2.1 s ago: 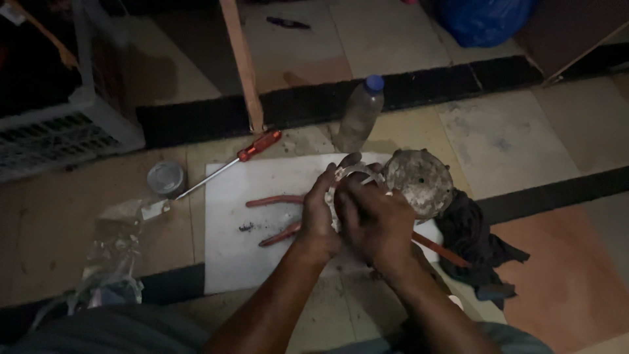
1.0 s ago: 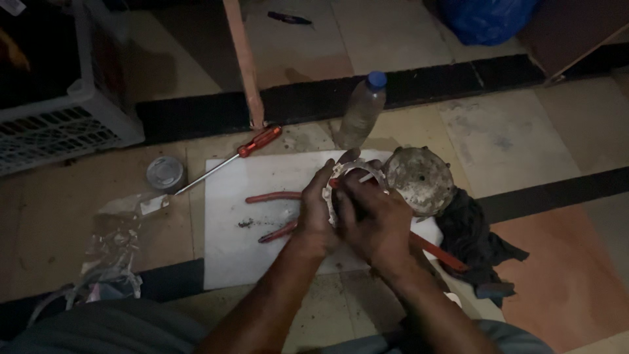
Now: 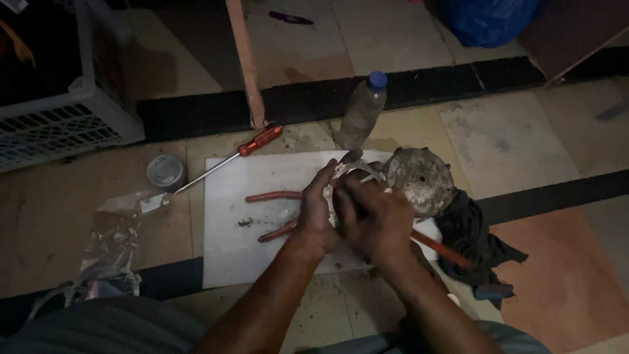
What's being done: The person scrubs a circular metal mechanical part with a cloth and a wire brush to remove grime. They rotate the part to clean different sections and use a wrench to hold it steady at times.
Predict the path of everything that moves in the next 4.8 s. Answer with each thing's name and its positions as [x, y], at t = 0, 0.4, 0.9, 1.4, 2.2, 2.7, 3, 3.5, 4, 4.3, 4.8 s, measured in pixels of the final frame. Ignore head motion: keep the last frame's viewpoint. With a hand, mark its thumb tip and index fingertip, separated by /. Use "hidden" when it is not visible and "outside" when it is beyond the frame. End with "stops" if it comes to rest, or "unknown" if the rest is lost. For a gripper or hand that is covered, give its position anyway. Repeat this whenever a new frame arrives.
toothed metal clutch ring: [356, 194] [357, 200] [356, 201] [360, 202] [360, 205] [361, 200] [362, 205] [361, 199] stops
orange hacksaw blade: [415, 235] [419, 236] [414, 238] [432, 232] [425, 236] [427, 230] [426, 240] [424, 238] [423, 238] [421, 242] [418, 237]
left hand: [332, 165]/[365, 169] [334, 167]/[365, 165] [335, 167]/[363, 160] [340, 163]/[368, 161] [336, 166]/[364, 163] [338, 166]/[367, 162] [341, 167]/[369, 161] [333, 165]/[368, 168] [334, 163]/[366, 156] [340, 164]/[372, 158] [334, 163]/[363, 165]
right hand: [343, 194]/[342, 178] [353, 187]/[353, 173] [348, 189]/[348, 175] [359, 182]/[360, 168] [354, 183]/[359, 169] [356, 177]/[357, 165] [357, 183]/[363, 167] [356, 183]/[357, 169] [358, 195]/[354, 176] [354, 197]/[349, 175] [354, 200]/[352, 178]

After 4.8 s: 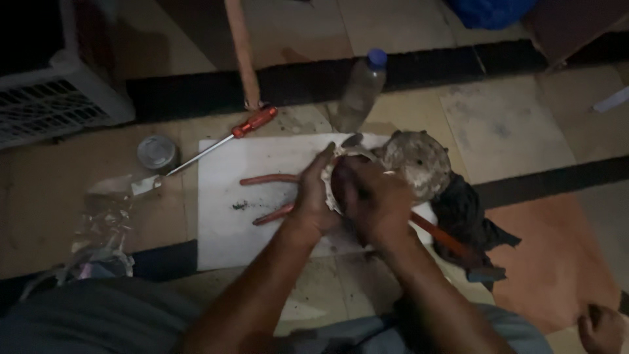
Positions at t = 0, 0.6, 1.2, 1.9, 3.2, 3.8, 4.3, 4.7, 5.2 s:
toothed metal clutch ring: [353, 182] [357, 187] [351, 180] [339, 168] [351, 183] [349, 185] [356, 183] [350, 184] [301, 148]
orange hacksaw blade: [415, 218] [448, 209] [424, 217] [414, 125] [416, 228] [340, 149] [356, 136] [335, 149] [403, 129]
left hand: [330, 143]/[360, 145] [334, 147]/[363, 146] [326, 143]/[362, 143] [303, 132]/[349, 128] [319, 144]/[368, 146] [321, 152]/[363, 144] [324, 154]/[363, 151] [322, 156]/[357, 144] [254, 127]/[294, 118]
right hand: [351, 181]/[349, 159] [362, 166]/[361, 150] [343, 177]/[339, 165] [414, 139]/[423, 126] [342, 177]/[341, 161] [347, 165]/[345, 150] [360, 157]/[362, 143] [350, 169]/[342, 145] [414, 147]/[413, 128]

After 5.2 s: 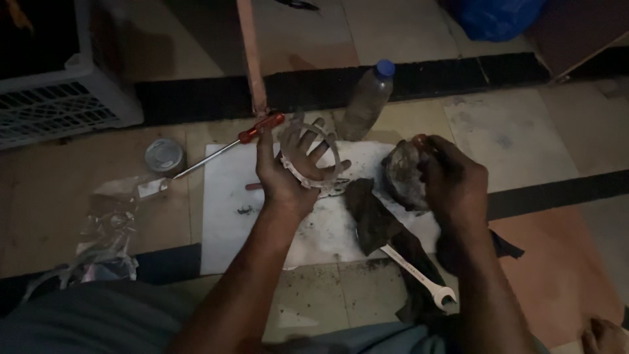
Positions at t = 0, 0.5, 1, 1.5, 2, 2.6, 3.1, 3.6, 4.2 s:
toothed metal clutch ring: [310, 154] [310, 149] [330, 161] [327, 163] [294, 140] [321, 158] [320, 155] [301, 142] [311, 198]
orange hacksaw blade: [422, 142] [422, 210] [431, 233] stops
steel open-end wrench: [411, 269] [411, 269] [411, 269] [411, 269] [411, 269] [411, 269] [411, 269] [411, 269] [371, 260]
dark brown rag: [381, 228] [381, 228] [370, 216] [378, 212] [357, 213] [355, 221] [356, 214] [339, 218] [351, 228]
left hand: [265, 133]/[303, 124] [264, 120]/[304, 107] [268, 117]/[338, 113] [289, 126]/[336, 120] [248, 115]/[286, 99] [262, 116]/[333, 115] [270, 117]/[329, 114] [257, 115]/[299, 102] [305, 150]/[312, 147]
right hand: [422, 157]/[421, 138] [399, 253]/[399, 247] [385, 249]/[391, 232] [410, 259]/[411, 217] [379, 245]/[370, 224] [353, 193]/[359, 179] [368, 215]/[372, 202] [341, 210]/[336, 173] [403, 280]/[396, 266]

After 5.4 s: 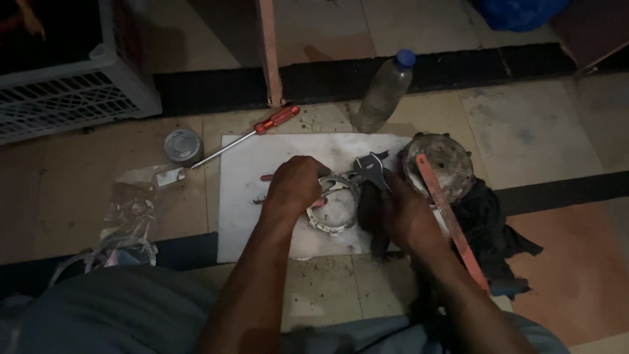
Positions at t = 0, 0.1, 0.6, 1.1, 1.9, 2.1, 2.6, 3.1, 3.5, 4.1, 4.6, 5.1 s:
steel open-end wrench: [379, 187] [375, 187] [370, 170] [362, 177] [377, 163] [357, 188] [369, 177] [395, 162] [372, 181] [359, 184] [387, 166] [357, 185]
left hand: [318, 200]/[326, 177] [318, 199]/[329, 168] [318, 200]/[329, 171] [317, 193]/[329, 171] [317, 192]/[326, 168] [319, 189]/[327, 171] [318, 192]/[326, 172] [317, 193]/[326, 174] [320, 187]/[328, 171] stops
right hand: [386, 193]/[385, 172] [382, 198]/[381, 176] [380, 185]/[379, 156] [369, 198]/[369, 185] [372, 182]/[381, 162] [369, 206]/[372, 177] [368, 192]/[371, 173] [380, 181]/[389, 162] [374, 195]/[376, 183] [368, 194]/[375, 174] [371, 188]/[378, 173] [360, 204]/[371, 172]

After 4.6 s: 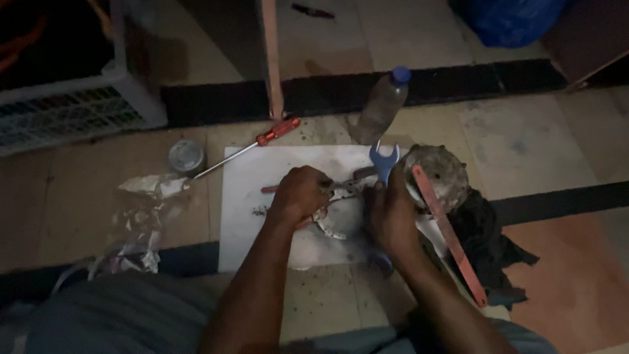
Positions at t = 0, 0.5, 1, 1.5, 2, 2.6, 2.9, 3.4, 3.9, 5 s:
steel open-end wrench: [384, 177] [356, 195] [371, 189] [379, 178] [361, 191] [372, 186] [374, 187] [377, 183] [354, 194] [383, 173]
right hand: [370, 198]/[378, 183] [360, 213]/[371, 182] [369, 211]/[379, 182] [365, 196]/[374, 181] [362, 207]/[369, 171] [368, 202]/[375, 186] [371, 208]/[378, 190] [366, 204]/[380, 177] [361, 196]/[370, 171] [373, 200]/[392, 175]

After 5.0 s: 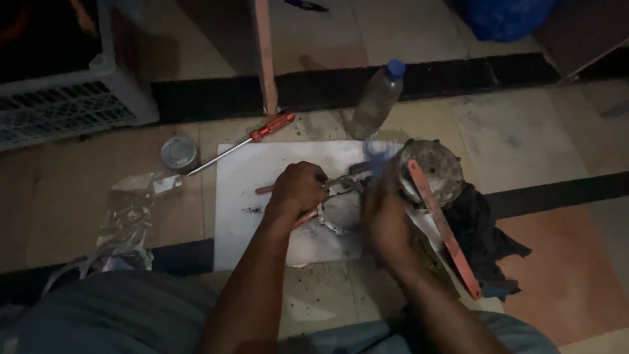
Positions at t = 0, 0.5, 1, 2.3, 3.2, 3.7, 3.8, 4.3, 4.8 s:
steel open-end wrench: [378, 167] [366, 177] [351, 192] [354, 183] [373, 172] [375, 164] [380, 167] [371, 163] [352, 187]
right hand: [369, 194]/[388, 169] [363, 197]/[372, 180] [359, 201]/[360, 180] [363, 201]/[365, 175] [367, 188]/[376, 166] [367, 192]/[374, 178] [379, 185]/[380, 169] [364, 190]/[369, 170] [368, 204]/[366, 179]

